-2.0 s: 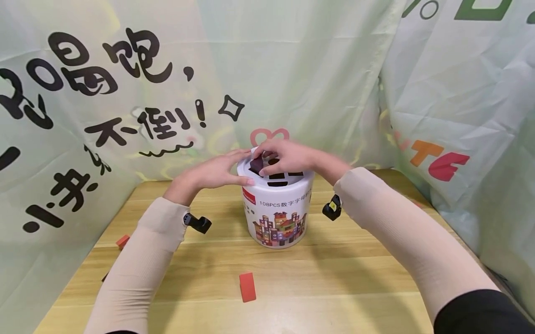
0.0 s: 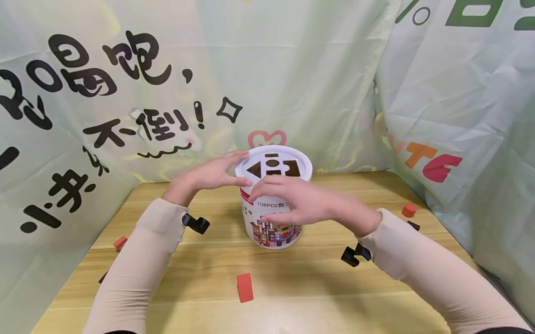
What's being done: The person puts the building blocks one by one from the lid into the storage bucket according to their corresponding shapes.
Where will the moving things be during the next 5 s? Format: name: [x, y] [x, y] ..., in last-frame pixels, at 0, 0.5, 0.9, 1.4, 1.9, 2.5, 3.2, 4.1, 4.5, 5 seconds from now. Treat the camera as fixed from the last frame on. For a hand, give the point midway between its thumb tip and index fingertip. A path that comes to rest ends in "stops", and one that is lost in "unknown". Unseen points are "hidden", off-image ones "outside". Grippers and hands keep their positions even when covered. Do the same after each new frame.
red triangular block: [245, 287] [245, 287] [245, 287] [245, 287] [244, 290] [243, 292] [248, 283] [254, 270] [256, 254] [257, 234]
right hand: [260, 212] [259, 244] [257, 264] [252, 280] [243, 287] [244, 298] [249, 290] [253, 277] [257, 263] [259, 238]

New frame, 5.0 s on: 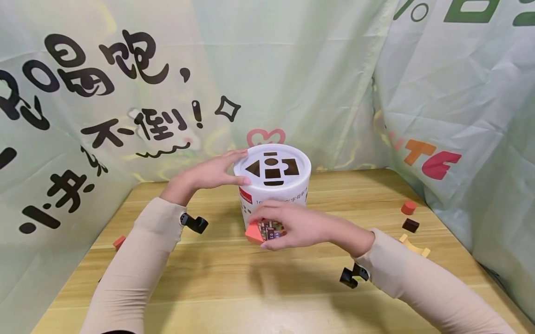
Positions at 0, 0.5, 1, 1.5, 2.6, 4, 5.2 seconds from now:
red triangular block: [255, 233] [258, 201] [257, 170] [256, 160] [253, 167] hidden hidden
right hand: [257, 237] [262, 205] [260, 172] [260, 161] [258, 168] [302, 168] [393, 194]

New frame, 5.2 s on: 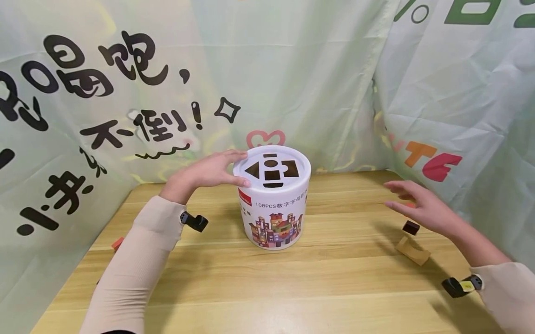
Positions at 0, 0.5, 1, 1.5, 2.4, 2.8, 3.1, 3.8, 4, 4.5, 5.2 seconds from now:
red cylinder block: [410, 207] [410, 207] [409, 209] [409, 210] [398, 199] [383, 183] [367, 173] [307, 157] [293, 156] [273, 156] [269, 162]
right hand: [393, 196] [414, 204] [415, 207] [413, 207] [402, 195] [386, 180] [368, 170] [309, 154] [295, 152] [275, 154] [272, 162]

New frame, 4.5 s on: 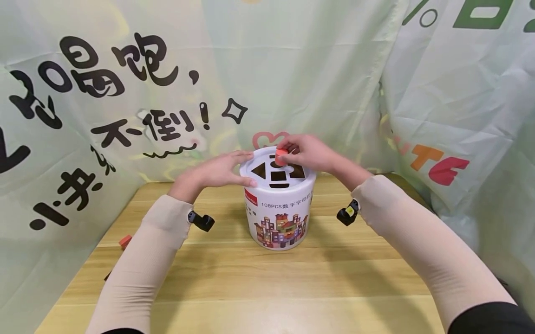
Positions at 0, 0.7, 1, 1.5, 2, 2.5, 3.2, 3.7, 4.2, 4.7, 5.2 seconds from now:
dark purple square block: [417, 231] [417, 231] [417, 231] [417, 231] [417, 231] [417, 231] [417, 231] [417, 231] [416, 230] [412, 224] [397, 205]
right hand: [281, 154] [278, 163] [284, 161] [313, 156] [346, 166] [377, 181] [413, 204] [426, 223] [425, 230] [420, 223] [404, 204]

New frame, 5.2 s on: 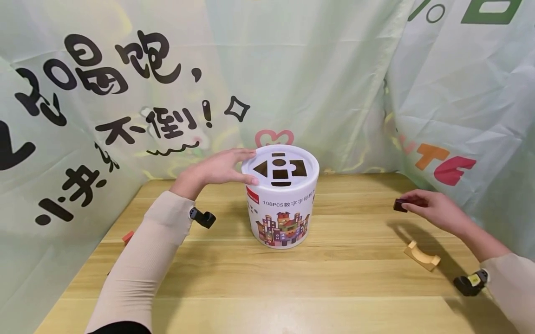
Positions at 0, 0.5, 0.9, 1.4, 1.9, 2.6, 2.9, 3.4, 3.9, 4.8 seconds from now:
dark purple square block: [400, 205] [376, 186] [353, 168] [323, 153] [300, 145] [281, 144] [277, 149] [278, 150] hidden hidden
right hand: [408, 204] [382, 184] [358, 167] [328, 151] [306, 144] [286, 142] [282, 146] [283, 149] [289, 148] [330, 156]

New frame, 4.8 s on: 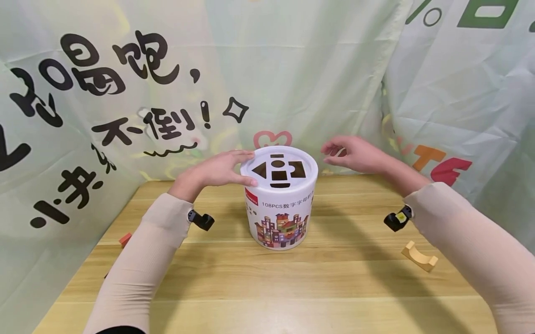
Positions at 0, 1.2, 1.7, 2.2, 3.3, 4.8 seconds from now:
natural wood arch block: [420, 257] [420, 257] [420, 257] [420, 257] [420, 260] [388, 213]
right hand: [329, 158] [383, 202] [403, 222] [422, 243] [421, 256] [391, 212]

